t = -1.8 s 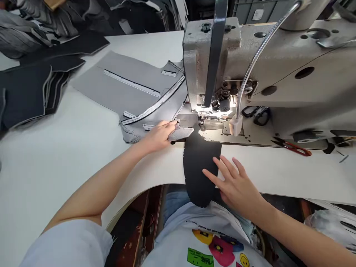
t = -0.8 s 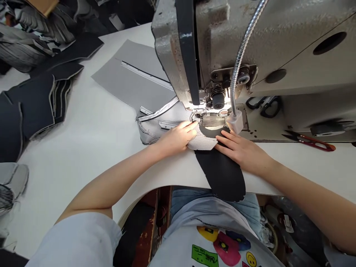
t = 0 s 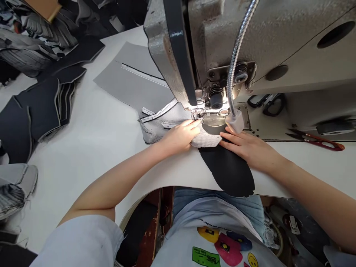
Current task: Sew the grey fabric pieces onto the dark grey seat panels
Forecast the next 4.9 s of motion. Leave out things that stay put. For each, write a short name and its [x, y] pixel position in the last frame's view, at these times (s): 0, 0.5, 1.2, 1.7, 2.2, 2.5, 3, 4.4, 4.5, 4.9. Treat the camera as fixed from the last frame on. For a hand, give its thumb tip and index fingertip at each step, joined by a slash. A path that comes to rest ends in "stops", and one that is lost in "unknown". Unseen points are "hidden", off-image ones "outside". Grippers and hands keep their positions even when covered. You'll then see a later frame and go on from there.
small black rounded fabric piece: [226, 163] [230, 162] [228, 163] [232, 163] [225, 165] [205, 167] [179, 164] [176, 163] [179, 163] [188, 157]
grey sewn seat panel assembly: [147, 94] [146, 95] [148, 96] [147, 95] [149, 95] [151, 94] [153, 95] [162, 97] stops
left hand: [184, 138]/[194, 136] [186, 137]/[197, 134] [187, 138]/[195, 137] [189, 135]/[198, 134] [192, 135]/[201, 131] [196, 131]/[199, 132] [187, 135]/[200, 124] [192, 136]/[195, 141] [189, 136]/[195, 138] [192, 132]/[198, 123]
right hand: [236, 145]/[218, 142] [242, 142]/[220, 140] [240, 144]/[221, 142] [242, 142]/[222, 141] [232, 151]/[218, 150] [212, 159]/[201, 156] [183, 161]/[178, 153] [184, 159]/[179, 158] [189, 158]/[183, 156] [212, 139]/[210, 144]

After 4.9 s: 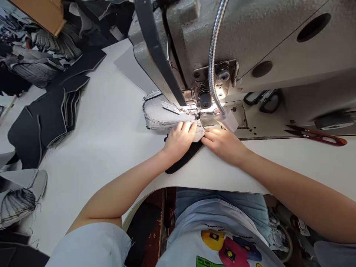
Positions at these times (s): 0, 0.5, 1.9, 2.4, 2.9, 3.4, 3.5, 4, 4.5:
small black rounded fabric piece: [185, 157] [186, 153] [159, 124] [158, 122] [159, 122] [159, 118] [159, 118] [167, 119] [182, 165]
grey sewn seat panel assembly: [157, 100] [159, 100] [160, 88] [159, 84] [162, 82] [162, 79] [162, 79] [163, 75] [131, 112]
left hand: [189, 133]/[195, 124] [187, 132]/[195, 122] [190, 123]/[194, 125] [190, 123]/[194, 123] [189, 123]/[193, 122] [191, 117]/[193, 119] [191, 118]/[193, 119] [172, 105]/[164, 87] [159, 150]/[155, 145]
right hand: [208, 139]/[208, 144] [206, 140]/[205, 145] [167, 154]/[173, 148] [180, 148]/[178, 143] [203, 132]/[200, 121] [204, 131]/[201, 122] [204, 131]/[201, 123] [204, 132]/[201, 125] [200, 145]/[191, 141]

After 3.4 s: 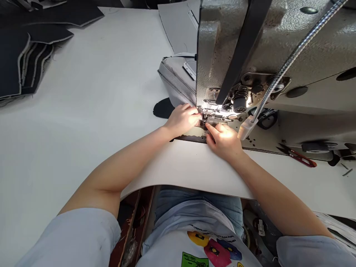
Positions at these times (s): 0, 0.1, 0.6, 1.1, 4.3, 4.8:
small black rounded fabric piece: [165, 109] [164, 109] [172, 113] [180, 163] hidden hidden
grey sewn seat panel assembly: [180, 70] [180, 70] [183, 66] [139, 94] hidden hidden
dark grey seat panel with light grey backing: [10, 63] [10, 63] [10, 63] [10, 63] outside outside
left hand: [199, 117]/[198, 119] [199, 118]/[198, 119] [181, 100]/[177, 78] [159, 143]/[153, 137] outside [38, 97]/[9, 92]
right hand: [209, 133]/[207, 124] [209, 133]/[207, 125] [209, 134]/[206, 127] [204, 146]/[194, 141] unknown

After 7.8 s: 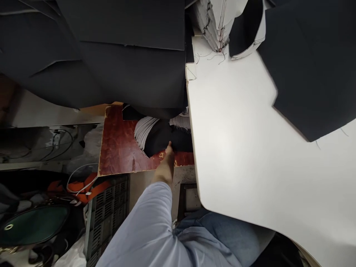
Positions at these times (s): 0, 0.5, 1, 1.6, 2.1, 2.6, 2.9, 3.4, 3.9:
dark grey seat panel with light grey backing: [314, 70] [314, 70] [314, 70] [314, 70] [314, 70] [326, 65] [318, 59] [346, 94] hidden
curved black and grey fabric piece: hidden [173, 146] [170, 143] [166, 145] outside outside outside outside outside

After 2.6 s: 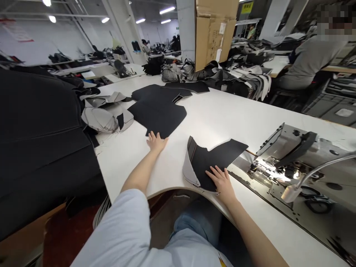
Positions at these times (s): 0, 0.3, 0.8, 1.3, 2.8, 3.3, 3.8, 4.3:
dark grey seat panel with light grey backing: [157, 113] [157, 112] [168, 118] hidden [178, 161] [177, 154] [187, 158] [188, 158]
curved black and grey fabric piece: [210, 163] [209, 164] [208, 164] [209, 168] [220, 216] [209, 216] [209, 226] [210, 222]
left hand: [169, 137]/[163, 132] [166, 135]/[164, 131] [183, 144]/[185, 141] unknown
right hand: [219, 187]/[206, 171] [222, 187]/[206, 171] [215, 187]/[206, 168] [215, 188]/[209, 173] [220, 203]/[213, 191] [219, 215]/[211, 202] [220, 226]/[213, 212] [219, 203]/[215, 197]

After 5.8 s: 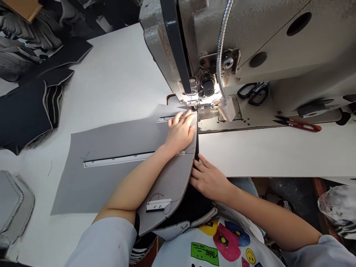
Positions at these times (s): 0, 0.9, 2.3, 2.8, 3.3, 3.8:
dark grey seat panel with light grey backing: [128, 163] [132, 163] [156, 128] [149, 138] [141, 150] [132, 164]
curved black and grey fabric piece: [192, 206] [194, 206] [179, 178] stops
long white strip with black edge: hidden hidden hidden hidden outside [242, 164]
right hand: [190, 180]/[189, 178] [192, 178]/[188, 177] [226, 192]/[219, 192] unknown

